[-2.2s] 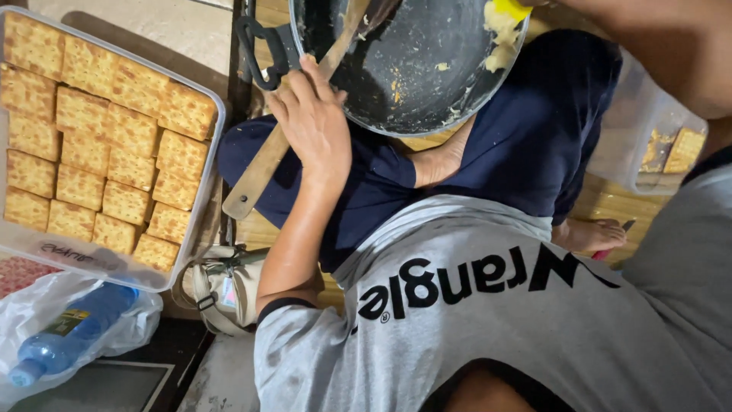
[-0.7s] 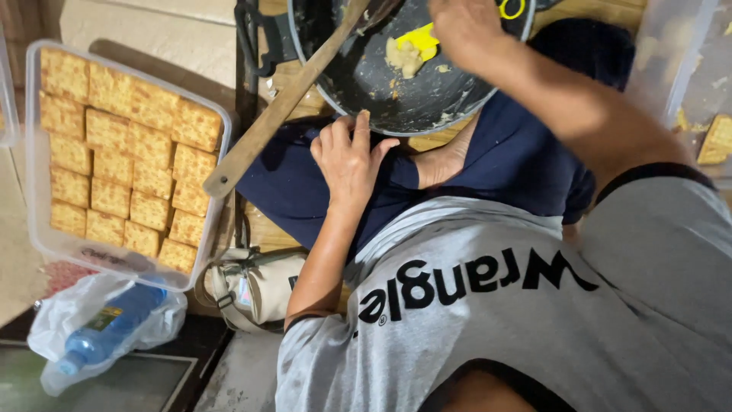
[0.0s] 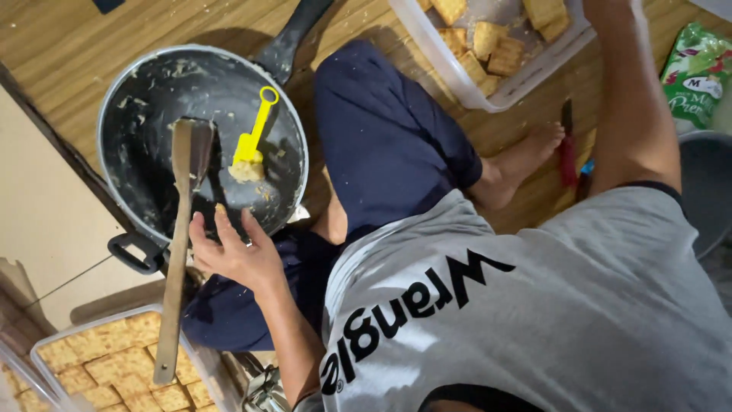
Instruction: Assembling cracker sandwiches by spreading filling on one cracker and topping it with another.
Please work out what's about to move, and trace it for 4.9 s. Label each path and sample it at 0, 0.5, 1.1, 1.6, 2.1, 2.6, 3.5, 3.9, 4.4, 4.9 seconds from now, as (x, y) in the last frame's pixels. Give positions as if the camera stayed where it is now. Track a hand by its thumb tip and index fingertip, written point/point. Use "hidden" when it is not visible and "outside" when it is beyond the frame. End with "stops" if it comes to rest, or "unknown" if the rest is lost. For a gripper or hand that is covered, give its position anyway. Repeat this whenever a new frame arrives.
yellow plastic spatula: (256, 132) (256, 132) (241, 154) (243, 152) (227, 199) (241, 199) (197, 242) (210, 228) (206, 251) (199, 177)
square cracker: hidden hidden (187, 264) (178, 286) (204, 239) (207, 253) (153, 222) (143, 248) (159, 231) (198, 254)
left hand: (244, 209)/(220, 208) (263, 208)/(243, 205) (188, 273)/(189, 264) (177, 302)/(176, 285) (188, 267)/(195, 243) (182, 275)/(196, 246) (163, 258)/(157, 239) (148, 279)/(141, 264) (168, 266)/(161, 250) (178, 275)/(187, 270)

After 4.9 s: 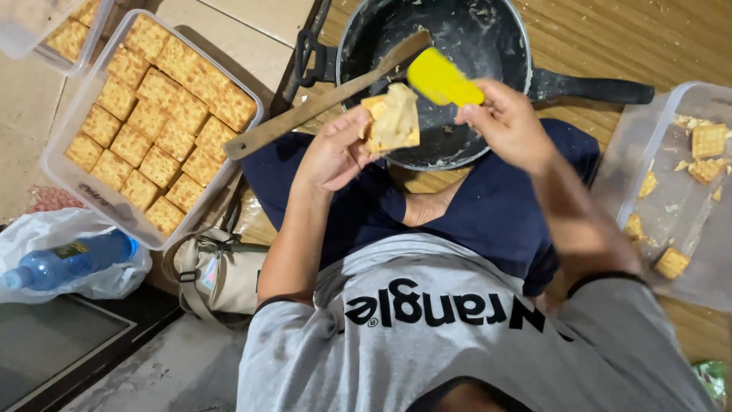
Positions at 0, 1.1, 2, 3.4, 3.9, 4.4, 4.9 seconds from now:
yellow plastic spatula: (460, 89) (453, 121) (471, 60) (416, 136) (430, 141) (420, 123) (434, 132)
square cracker: (390, 121) (390, 166) (351, 121) (316, 151) (369, 145) (373, 141) (381, 141)
left hand: (361, 115)/(370, 120) (379, 141)/(398, 147) (327, 122)/(341, 111) (294, 159)/(303, 147) (344, 145)/(357, 135) (348, 139)/(366, 133) (355, 136)/(369, 128)
right hand: (464, 110)/(458, 89) (455, 117)/(448, 110) (475, 73)/(475, 59) (416, 139)/(423, 144) (432, 144)/(438, 144) (435, 134)/(421, 112) (436, 133)/(429, 125)

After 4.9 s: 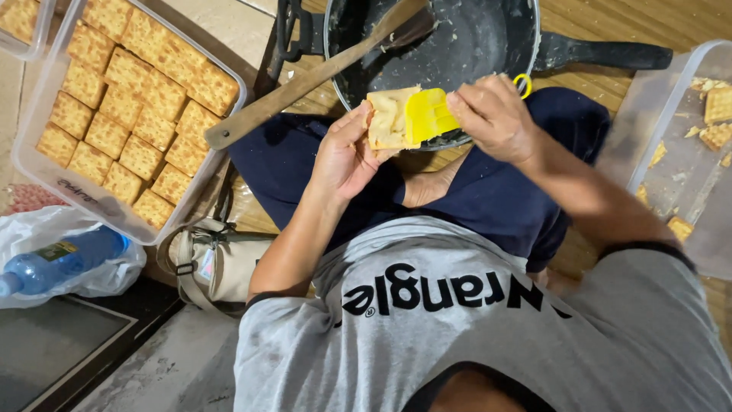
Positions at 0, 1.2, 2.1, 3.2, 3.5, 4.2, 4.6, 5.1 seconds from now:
yellow plastic spatula: (452, 108) (444, 114) (477, 51) outside (492, 49) (486, 64) (483, 56) (489, 22)
wooden spatula: (324, 72) (324, 72) (324, 72) (347, 106) (368, 129) (369, 122) (357, 102) (330, 97)
square cracker: (393, 119) (407, 121) (332, 110) (344, 182) (364, 199) (367, 182) (350, 160) (311, 152)
left hand: (364, 114)/(380, 105) (377, 112)/(393, 114) (305, 109)/(324, 104) (325, 177)/(339, 140) (345, 199)/(367, 157) (340, 182)/(362, 133) (332, 152)/(353, 147) (288, 147)/(309, 133)
right hand: (453, 109)/(447, 100) (444, 109)/(459, 122) (484, 60)/(485, 51) outside (507, 35)/(508, 38) (495, 71)/(499, 66) (496, 65)/(498, 52) (489, 23)/(502, 22)

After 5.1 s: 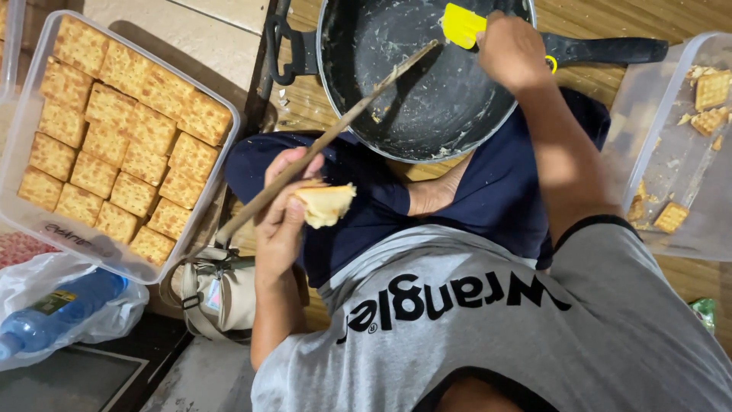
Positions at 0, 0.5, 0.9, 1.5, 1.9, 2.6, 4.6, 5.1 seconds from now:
yellow plastic spatula: (485, 35) (461, 31) (438, 112) (487, 99) (455, 125) (492, 105) (431, 118) (431, 118)
wooden spatula: (334, 133) (321, 83) (333, 77) stops
square cracker: (325, 203) (292, 112) (361, 129) (392, 134) (400, 116) (398, 128) (417, 120) (439, 121)
left hand: (302, 200)/(321, 183) (272, 114)/(281, 98) (333, 130)/(349, 119) (364, 135)/(378, 125) (373, 121)/(386, 108) (369, 129)/(385, 119) (392, 112)/(405, 99) (416, 112)/(428, 100)
right hand: (485, 37)/(498, 35) (466, 35)/(467, 46) (448, 115)/(449, 124) (498, 107)/(509, 107) (468, 135)/(459, 117) (504, 111)/(498, 120) unknown

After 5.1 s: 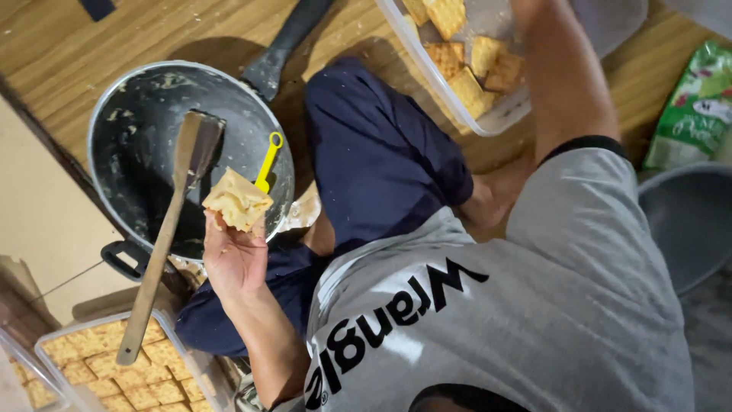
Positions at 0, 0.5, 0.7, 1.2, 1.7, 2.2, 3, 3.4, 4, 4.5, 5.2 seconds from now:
square cracker: (238, 200) (263, 183) (285, 177) (258, 200) (237, 219) (249, 219) (247, 225) (249, 222) (225, 196) (226, 217) (248, 252)
square cracker: hidden hidden (364, 111) (282, 188) (257, 211) (261, 223) (255, 230) (257, 227) (214, 189) (233, 222) (256, 261)
left hand: (209, 220)/(212, 200) (239, 195)/(242, 176) (259, 195)/(270, 175) (240, 219)/(244, 204) (266, 228)/(231, 204) (275, 241)/(230, 218) (261, 239)/(230, 225) (267, 236)/(235, 222) (151, 215)/(205, 187) (241, 233)/(218, 221) (276, 264)/(236, 243)

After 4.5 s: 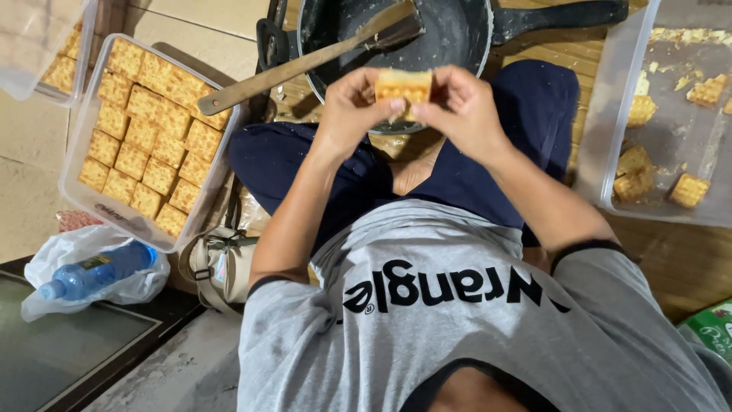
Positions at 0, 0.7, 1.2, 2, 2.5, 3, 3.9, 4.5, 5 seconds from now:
yellow plastic spatula: (406, 95) (406, 95) (412, 104) (416, 72) (432, 91) (393, 116) (423, 93) (419, 100) (420, 110)
square cracker: (404, 85) (402, 122) (350, 107) (334, 104) (354, 100) (361, 103) (363, 109) (368, 109) (370, 115)
square cracker: (403, 94) (399, 135) (352, 114) (341, 110) (360, 106) (366, 109) (370, 116) stops
left hand: (399, 107)/(395, 82) (411, 152)/(400, 108) (363, 126)/(350, 107) (350, 112)/(325, 91) (365, 112)/(347, 88) (366, 119)/(355, 95) (377, 117)/(356, 95) (375, 123)/(360, 96) (382, 122)/(370, 98)
right hand: (419, 111)/(423, 88) (409, 146)/(424, 122) (427, 92)/(419, 87) (432, 84)/(427, 70) (431, 99)/(437, 90) (392, 121)/(404, 111) (420, 97)/(431, 90) (418, 107)/(427, 99) (417, 116)/(429, 111)

